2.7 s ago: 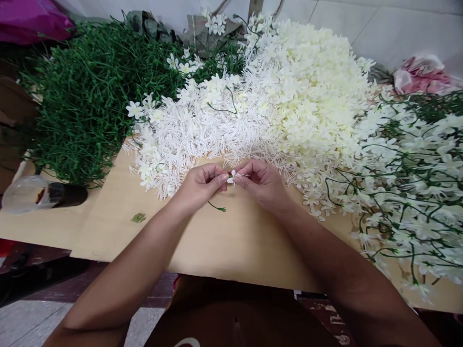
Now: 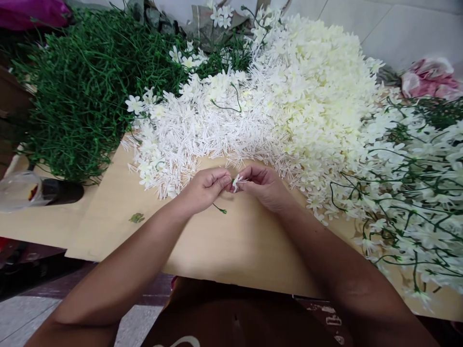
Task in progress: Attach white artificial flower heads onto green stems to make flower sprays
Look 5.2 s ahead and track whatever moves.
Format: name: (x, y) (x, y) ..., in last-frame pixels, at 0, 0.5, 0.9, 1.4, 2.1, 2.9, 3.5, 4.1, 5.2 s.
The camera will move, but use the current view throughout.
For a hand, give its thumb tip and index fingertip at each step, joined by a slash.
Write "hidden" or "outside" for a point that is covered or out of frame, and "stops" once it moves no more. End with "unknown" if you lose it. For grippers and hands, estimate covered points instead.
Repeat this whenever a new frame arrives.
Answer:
green forked stem: (216, 205) (219, 204) (219, 203) (220, 203) (208, 203) (204, 201) stops
white flower head: (237, 182) (234, 184) (235, 178) (235, 179) (226, 180) (224, 178) (225, 180) stops
left hand: (238, 177)/(227, 193) (235, 178)/(226, 192) (237, 176)/(228, 190) (228, 179)/(221, 189) (219, 166)/(224, 169) (225, 159)/(218, 160) (218, 160)/(214, 163) (220, 161)/(217, 164) (226, 161)/(223, 160)
right hand: (233, 186)/(239, 182) (228, 187)/(239, 184) (229, 183)/(240, 180) (269, 147)/(266, 146) (268, 138)/(273, 131) (219, 165)/(225, 157) (235, 153)/(230, 154) (231, 152)/(235, 154) (226, 157)/(236, 158)

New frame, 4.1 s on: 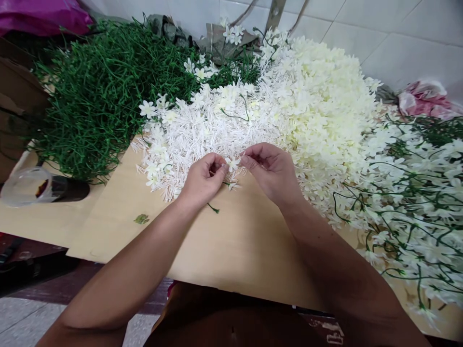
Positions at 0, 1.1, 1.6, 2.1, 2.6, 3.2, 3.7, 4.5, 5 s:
green forked stem: (211, 204) (212, 203) (212, 205) (211, 205) (212, 204) (213, 204) (227, 196) (210, 201) (209, 199)
white flower head: (233, 185) (236, 186) (235, 186) (234, 187) (238, 190) (239, 191) (244, 191) (220, 208) (223, 203)
left hand: (227, 167)/(224, 169) (234, 167)/(230, 165) (230, 166)/(226, 168) (230, 166)/(224, 171) (234, 167)/(224, 173) (230, 172)/(222, 175) (221, 201)/(219, 208) (234, 172)/(228, 186) (234, 170)/(228, 187)
right hand: (240, 158)/(243, 160) (235, 163)/(243, 165) (230, 170)/(237, 162) (227, 174)/(229, 164) (231, 171)/(233, 168) (232, 170)/(237, 170) (237, 168)/(242, 171) (238, 168)/(240, 169) (234, 171)/(241, 173)

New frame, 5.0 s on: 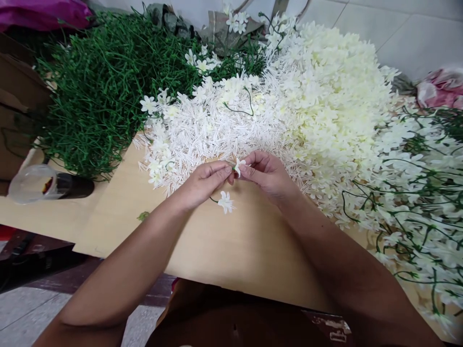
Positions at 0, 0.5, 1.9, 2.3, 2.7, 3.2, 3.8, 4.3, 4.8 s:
green forked stem: (212, 198) (219, 181) (230, 172) (224, 183) (253, 172) hidden hidden hidden hidden
white flower head: (226, 201) (212, 200) (214, 206) (212, 214) (225, 210) hidden hidden hidden hidden
white flower head: (239, 167) (237, 168) (241, 168) (237, 169) (273, 169) hidden hidden hidden hidden
green forked stem: (250, 111) (250, 111) (250, 111) (250, 111) (250, 111) (250, 111) (250, 111) (254, 125) (242, 155)
left hand: (238, 167)/(231, 184) (240, 166)/(221, 184) (242, 161)/(228, 184) (245, 170)/(228, 182) (249, 167)/(241, 176) (259, 183)/(250, 183) (249, 176)/(247, 180) (246, 160)/(240, 152) (244, 159)/(238, 160)
right hand: (238, 169)/(244, 170) (233, 171)/(240, 170) (241, 166)/(243, 170) (236, 173)/(239, 172) (271, 168)/(282, 171) unknown

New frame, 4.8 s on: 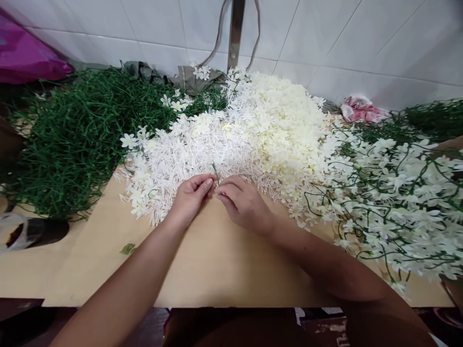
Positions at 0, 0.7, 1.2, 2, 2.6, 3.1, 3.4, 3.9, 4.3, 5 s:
green forked stem: (216, 176) (200, 189) (205, 188) (207, 192) (215, 214) (213, 211) (212, 211) (206, 208) stops
white flower head: hidden hidden hidden hidden hidden hidden (257, 154) (217, 179) (212, 180) (206, 180)
small white stamen piece: hidden hidden hidden (226, 167) hidden hidden hidden (224, 172) (220, 176) (219, 176)
left hand: (218, 179)/(216, 180) (208, 172)/(211, 177) (217, 176)/(217, 182) (220, 180)/(219, 186) (222, 193)/(229, 190) (221, 188)/(227, 191) (221, 188)/(226, 191) (218, 182)/(216, 178) (217, 180)/(214, 181) (208, 177)/(201, 192)
right hand: (221, 193)/(215, 195) (223, 195)/(219, 190) (244, 151)/(244, 143) (226, 169)/(228, 171) (260, 150)/(258, 144) (260, 149)/(258, 149) (262, 153)/(260, 153) (214, 181)/(226, 180) (205, 186)/(220, 184) (207, 184)/(218, 182)

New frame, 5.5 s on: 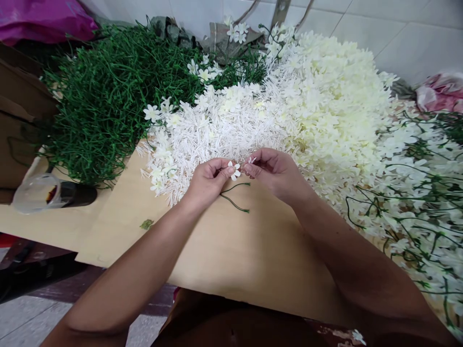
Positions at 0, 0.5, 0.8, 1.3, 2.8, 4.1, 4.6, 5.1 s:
small white stamen piece: (252, 161) (249, 162) (246, 163) (245, 163) (242, 167) (240, 170) (241, 169) hidden
left hand: (245, 166)/(233, 173) (239, 160)/(226, 176) (236, 158)/(224, 175) (247, 163)/(230, 175) (239, 167)/(236, 164) (234, 168)/(237, 163) (241, 167)/(239, 162) (244, 169)/(237, 168)
right hand: (239, 167)/(248, 169) (235, 170)/(246, 169) (234, 170)/(242, 169) (232, 170)/(241, 168) (242, 167)/(241, 172) (237, 172)/(239, 175) (234, 171)/(243, 172) (241, 166)/(247, 165)

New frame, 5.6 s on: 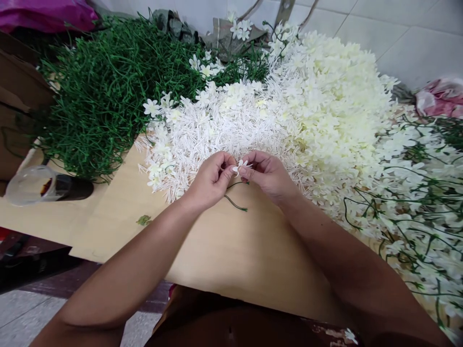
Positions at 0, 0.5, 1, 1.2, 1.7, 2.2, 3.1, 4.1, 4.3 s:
green forked stem: (227, 196) (237, 179) (221, 193) (221, 193) (218, 198) (219, 195) (225, 192) (234, 173) (238, 190)
white flower head: (241, 168) (256, 159) (247, 165) (245, 166) (239, 175) (242, 171) (238, 177) (264, 167) (256, 200)
left hand: (238, 166)/(233, 170) (246, 199)/(242, 204) (244, 169)/(235, 171) (244, 170)/(236, 174) (237, 176)/(232, 179) (244, 172)/(237, 176) (242, 171)/(229, 185) (239, 157)/(249, 175) (242, 172)/(243, 175)
right hand: (236, 173)/(243, 166) (256, 160)/(260, 159) (247, 167)/(250, 168) (245, 166)/(250, 169) (231, 181)/(245, 177) (239, 173)/(246, 173) (233, 180)/(242, 178) (264, 165)/(271, 166) (261, 197)/(260, 207)

